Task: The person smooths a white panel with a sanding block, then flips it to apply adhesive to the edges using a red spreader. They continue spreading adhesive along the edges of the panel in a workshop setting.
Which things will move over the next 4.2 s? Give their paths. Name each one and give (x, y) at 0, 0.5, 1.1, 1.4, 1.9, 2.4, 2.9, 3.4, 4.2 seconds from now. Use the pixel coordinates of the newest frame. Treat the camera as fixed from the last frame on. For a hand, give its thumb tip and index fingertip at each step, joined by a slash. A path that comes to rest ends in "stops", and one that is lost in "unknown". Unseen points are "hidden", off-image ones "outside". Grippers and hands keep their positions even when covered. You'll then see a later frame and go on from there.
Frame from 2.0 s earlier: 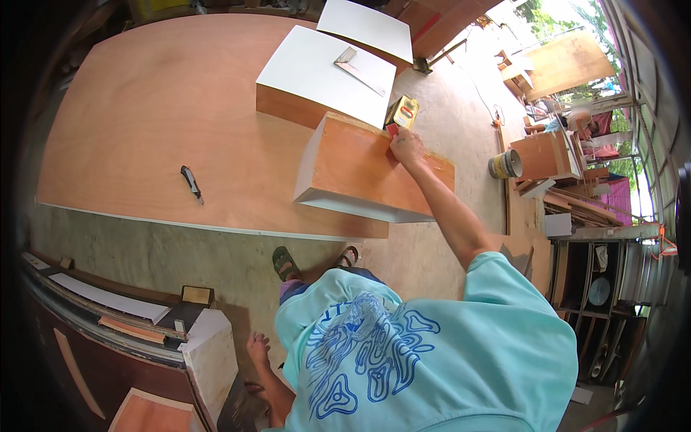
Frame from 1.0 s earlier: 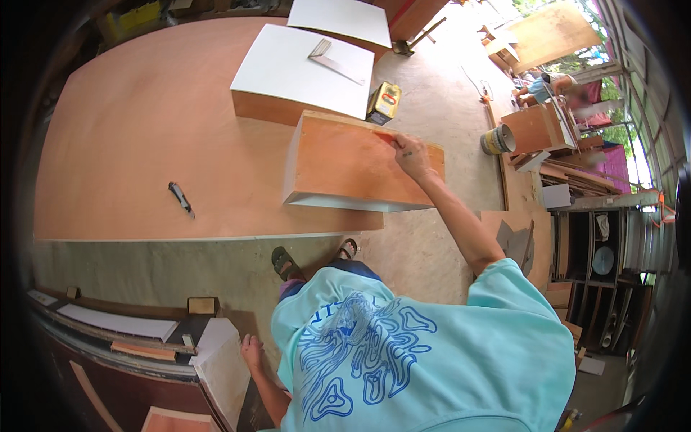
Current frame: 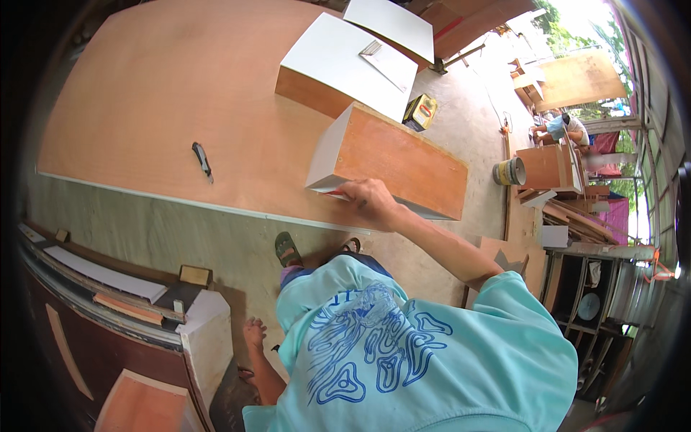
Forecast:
red plastic spreader: (337, 193) (368, 125) (433, 161) (464, 168) (437, 148) (351, 151) (357, 170) (344, 146) (356, 182)
left hand: (258, 320)/(254, 317) (251, 320)/(246, 314) (274, 326)/(272, 320) (303, 309)/(297, 302) (297, 305)/(292, 300) (236, 300)/(231, 297) (259, 300)/(254, 296) (237, 293)/(233, 289) (239, 294)/(235, 289)
right hand: (349, 187)/(339, 181) (374, 124)/(368, 123) (436, 159)/(436, 160) (471, 177)/(469, 173) (445, 154)/(440, 143) (362, 152)/(363, 151) (368, 173)/(364, 169) (359, 161)/(353, 153) (375, 194)/(364, 185)

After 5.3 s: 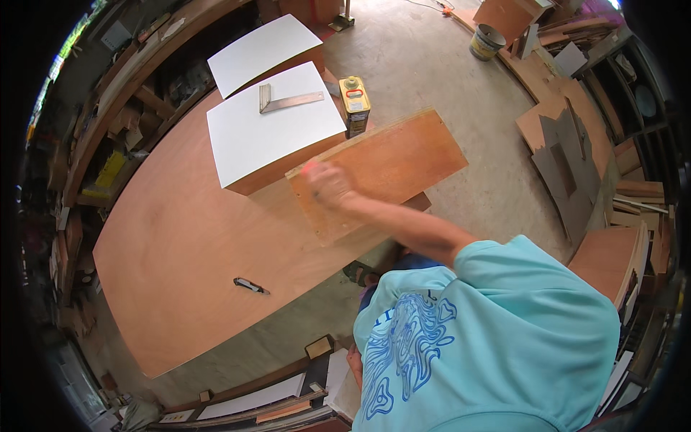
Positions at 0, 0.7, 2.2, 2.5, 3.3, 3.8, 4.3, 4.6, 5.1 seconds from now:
red plastic spreader: (309, 168) (338, 281) (427, 112) (418, 128) (439, 251) (525, 119) (515, 112) (524, 121) (514, 104)
left hand: (357, 346)/(352, 342) (330, 339)/(331, 337) (397, 308)/(390, 307) (373, 288)/(365, 286) (398, 266)/(388, 269) (488, 241)/(479, 243) (406, 141)/(397, 131) (379, 148)/(376, 144) (407, 139)/(404, 137)
right hand: (320, 182)/(313, 175) (346, 260)/(340, 265) (439, 107)/(434, 111) (431, 135)/(426, 135) (445, 228)/(434, 232) (529, 119)/(525, 117) (520, 110)/(517, 109) (526, 119)/(522, 118) (516, 102)/(513, 101)

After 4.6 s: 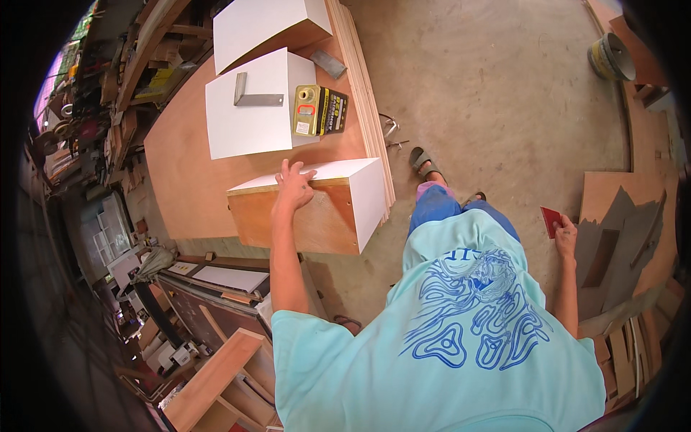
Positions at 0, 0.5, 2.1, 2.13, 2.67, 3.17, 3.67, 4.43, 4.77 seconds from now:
red plastic spreader: (552, 221) (560, 192) (519, 147) (518, 146) (530, 157) (518, 151) (508, 121) (497, 102) (492, 88)
left hand: (304, 189)/(314, 175) (327, 196)/(342, 181) (285, 242)/(266, 235) (284, 242)/(266, 235) (362, 279)/(354, 271) (285, 276)/(281, 275) (231, 215)/(225, 201) (316, 196)/(317, 165) (363, 203)/(355, 165)
right hand: (556, 222)/(555, 216) (565, 192)/(563, 185) (523, 147)/(520, 144) (523, 146)/(519, 142) (531, 157)/(529, 153) (523, 150)/(521, 149) (513, 118)/(511, 118) (500, 96)/(502, 96) (493, 84)/(494, 83)

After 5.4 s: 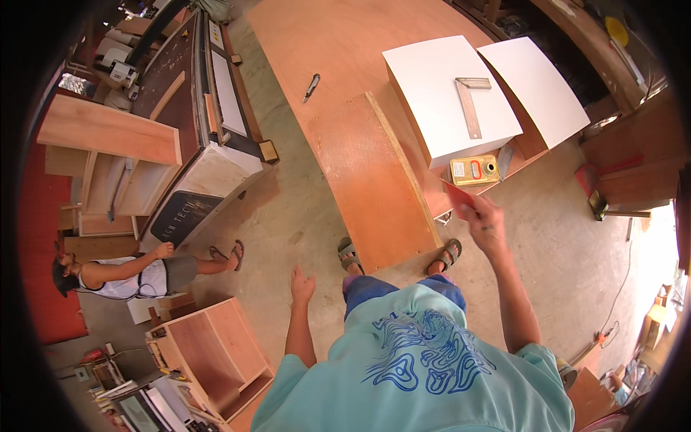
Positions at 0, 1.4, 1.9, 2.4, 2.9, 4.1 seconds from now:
red plastic spreader: (459, 199) (341, 151) (344, 149) (397, 290) (436, 389) (510, 334)
left hand: (313, 277)/(297, 265) (297, 323)/(295, 318) (298, 305)/(297, 300) (296, 313)/(295, 309) (323, 269)/(321, 255) (382, 299)/(380, 297)
right hand: (467, 209)/(466, 201) (359, 154)/(352, 152) (357, 154)/(352, 150) (401, 304)/(400, 300) (437, 394)/(439, 393) (517, 346)/(516, 332)

